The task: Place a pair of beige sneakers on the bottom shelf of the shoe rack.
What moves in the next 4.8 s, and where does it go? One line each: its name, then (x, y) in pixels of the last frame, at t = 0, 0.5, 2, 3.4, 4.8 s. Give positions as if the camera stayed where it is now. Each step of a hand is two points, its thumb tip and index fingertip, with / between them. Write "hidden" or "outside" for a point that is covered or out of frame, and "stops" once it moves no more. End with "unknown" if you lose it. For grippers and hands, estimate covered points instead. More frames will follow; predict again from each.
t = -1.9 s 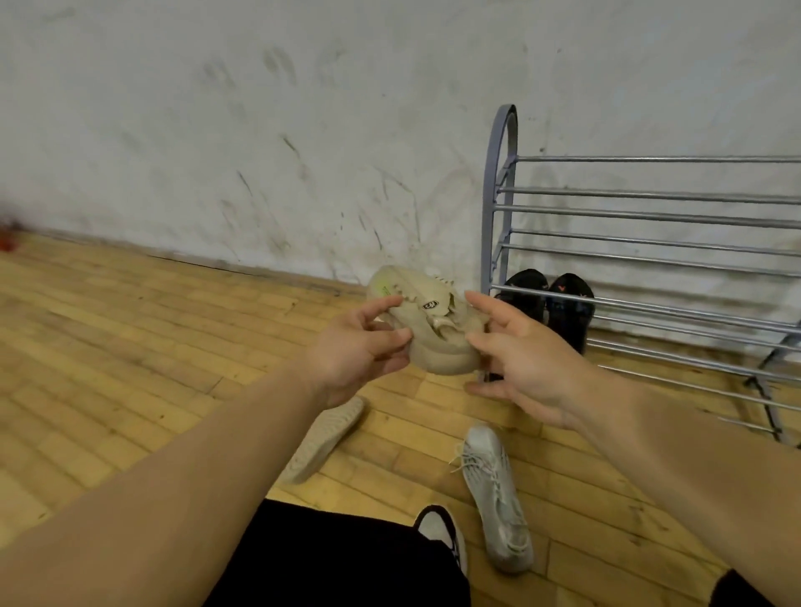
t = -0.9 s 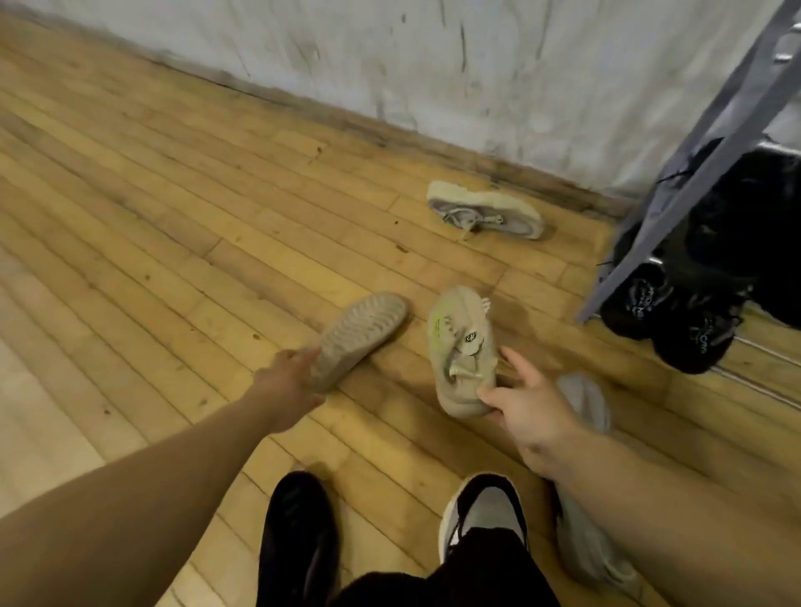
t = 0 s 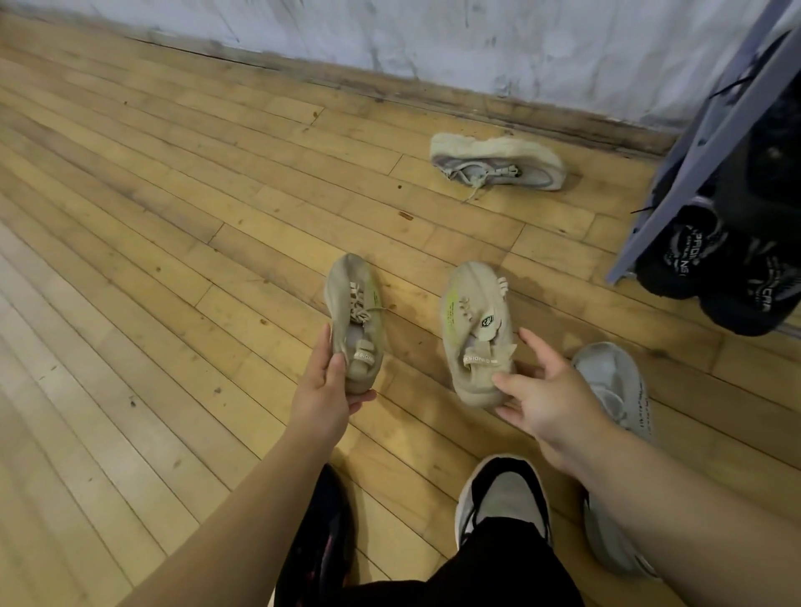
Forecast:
beige sneaker with round tongue logo: (477, 333) (685, 282) hidden hidden outside
beige sneaker with patterned laces: (355, 320) (459, 216) hidden hidden outside
left hand: (337, 352)/(324, 323) (365, 266)/(379, 211) unknown
right hand: (493, 379)/(515, 329) outside/(791, 246) unknown

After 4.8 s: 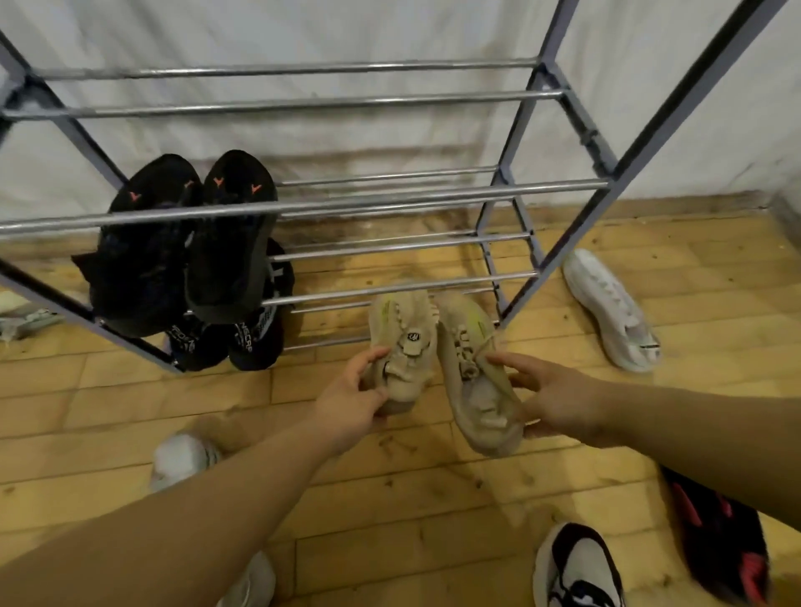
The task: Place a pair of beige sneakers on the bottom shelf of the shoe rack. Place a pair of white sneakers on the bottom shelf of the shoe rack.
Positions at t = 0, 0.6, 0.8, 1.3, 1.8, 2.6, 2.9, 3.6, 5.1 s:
beige sneaker with round tongue logo: (403, 347) (402, 270) (396, 271) (407, 275) (421, 275) stops
beige sneaker with patterned laces: (477, 372) (454, 277) (450, 275) (453, 271) (464, 268) (465, 282) stops
white sneaker with black tongue label: (611, 310) (611, 310) (611, 310) (611, 310) (611, 310) (607, 304) (635, 339) (567, 409) (18, 511)
left hand: (388, 388)/(391, 344) (397, 314)/(394, 289) (402, 319)/(393, 292) (411, 330)/(407, 302) (422, 332)/(421, 299) (483, 383)/(477, 333) (456, 398)/(451, 340) (409, 469)/(395, 406) outside
right hand: (502, 420)/(479, 358) (473, 310)/(460, 293) (438, 311)/(451, 304) (446, 335)/(454, 294) (463, 327)/(477, 289) (605, 366)/(615, 323) (586, 414)/(555, 358) (506, 423)/(486, 396) (59, 563)/(50, 441)

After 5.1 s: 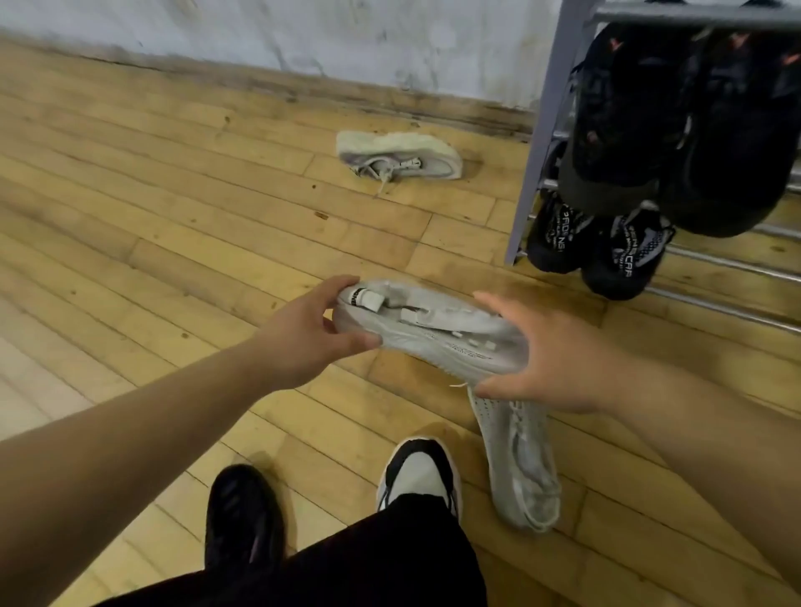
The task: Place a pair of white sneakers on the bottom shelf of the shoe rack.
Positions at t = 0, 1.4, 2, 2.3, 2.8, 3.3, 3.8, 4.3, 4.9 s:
white sneaker with black tongue label: (432, 330) outside hidden hidden hidden hidden hidden hidden hidden
left hand: (381, 337)/(363, 276) (798, 554)/outside unknown
right hand: (470, 397)/(468, 283) outside unknown

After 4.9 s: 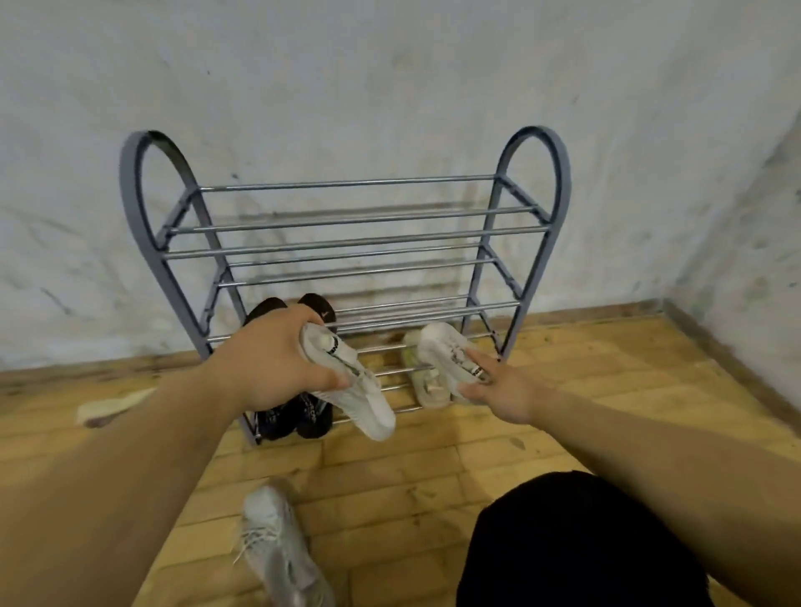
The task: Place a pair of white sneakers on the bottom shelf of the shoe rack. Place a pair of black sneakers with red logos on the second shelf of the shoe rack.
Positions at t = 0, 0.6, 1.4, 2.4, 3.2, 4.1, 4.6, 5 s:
white sneaker with black tongue label: (349, 380) (360, 351) (441, 348) (559, 414) (464, 319) (474, 328) stops
white sneaker with black tongue label: (453, 359) (421, 326) hidden (445, 326) (427, 325) stops
black sneaker with red logo: (660, 515) (660, 515) (660, 515) (660, 515) (660, 515) (660, 515) (648, 496) (661, 483)
left hand: (352, 380)/(330, 338) (360, 357)/(346, 319) (434, 380)/(449, 290) (443, 378)/(446, 350) (434, 365)/(430, 334) (486, 378)/(474, 348) (566, 481)/(555, 447) (608, 472)/(591, 420)
right hand: (456, 381)/(466, 347) (420, 378)/(437, 344) (515, 212)/(493, 194) (587, 387)/(556, 374) (474, 336)/(480, 315) (558, 406)/(559, 388) (643, 551)/(689, 515) (694, 501)/(706, 455)

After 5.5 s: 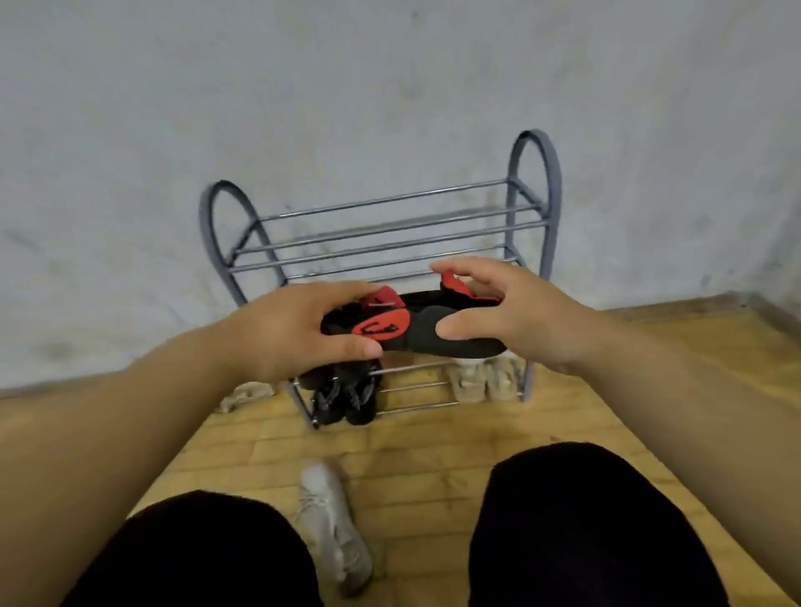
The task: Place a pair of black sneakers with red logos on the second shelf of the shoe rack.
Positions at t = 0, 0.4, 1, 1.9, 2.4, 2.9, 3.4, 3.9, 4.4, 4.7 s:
black sneaker with red logo: (413, 325) outside outside (119, 329) (409, 173) (420, 200) (426, 184) (407, 191) (432, 205) (430, 207)
black sneaker with red logo: hidden outside outside (23, 418) (336, 188) (351, 223) (376, 159) (446, 164) (493, 209) (493, 210)
left hand: (388, 343)/(394, 290) outside outside (75, 430)/(33, 389) (360, 216)/(322, 186) (341, 240)/(340, 219) (381, 208)/(359, 162) (410, 201)/(388, 163) (438, 222)/(420, 199) (433, 225)/(424, 205)
right hand: (436, 330)/(426, 265) outside outside (163, 317)/(180, 267) (404, 203)/(439, 177) (413, 231)/(439, 196) (415, 187)/(405, 158) (485, 180)/(480, 152) (522, 208)/(510, 193) (524, 226)/(512, 203)

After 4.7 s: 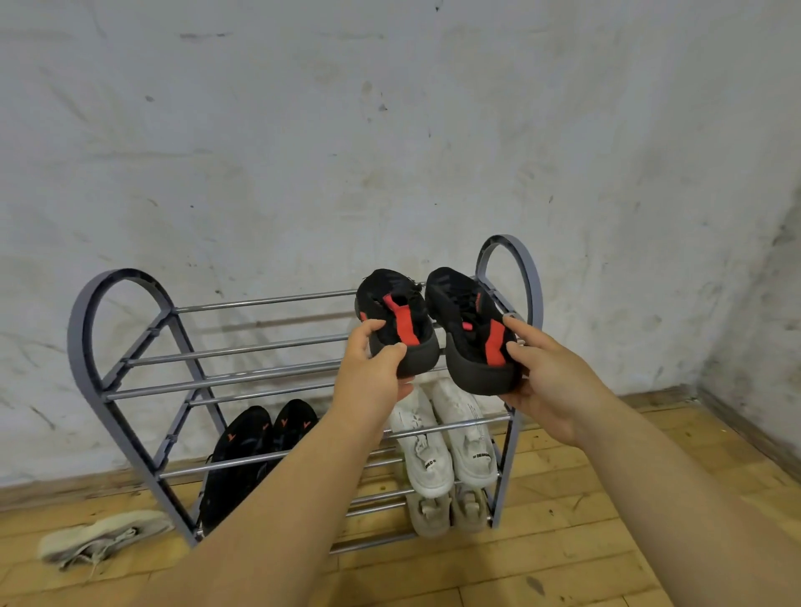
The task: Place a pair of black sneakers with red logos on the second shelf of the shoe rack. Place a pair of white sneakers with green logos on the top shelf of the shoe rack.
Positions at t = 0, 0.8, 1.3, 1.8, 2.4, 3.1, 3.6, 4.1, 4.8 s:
black sneaker with red logo: (397, 320) (253, 433) (213, 489) (212, 412) (216, 419) (203, 416) (205, 428) stops
black sneaker with red logo: (473, 330) (499, 455) (394, 456) (306, 397) (277, 406) (259, 408) (261, 422) stops
white sneaker with green logo: hidden outside outside outside outside outside outside outside (310, 575)
left hand: (401, 346)/(391, 320) (149, 465)/(186, 426) (119, 514)/(153, 476) (174, 450)/(165, 416) (205, 462)/(183, 436) (188, 471)/(160, 438) outside outside (289, 575)/(312, 520)
right hand: (510, 352)/(496, 324) (590, 488)/(540, 440) (439, 468)/(410, 442) (319, 426)/(314, 393) (278, 420)/(287, 390) (265, 442)/(278, 404) outside outside (349, 563)/(336, 529)

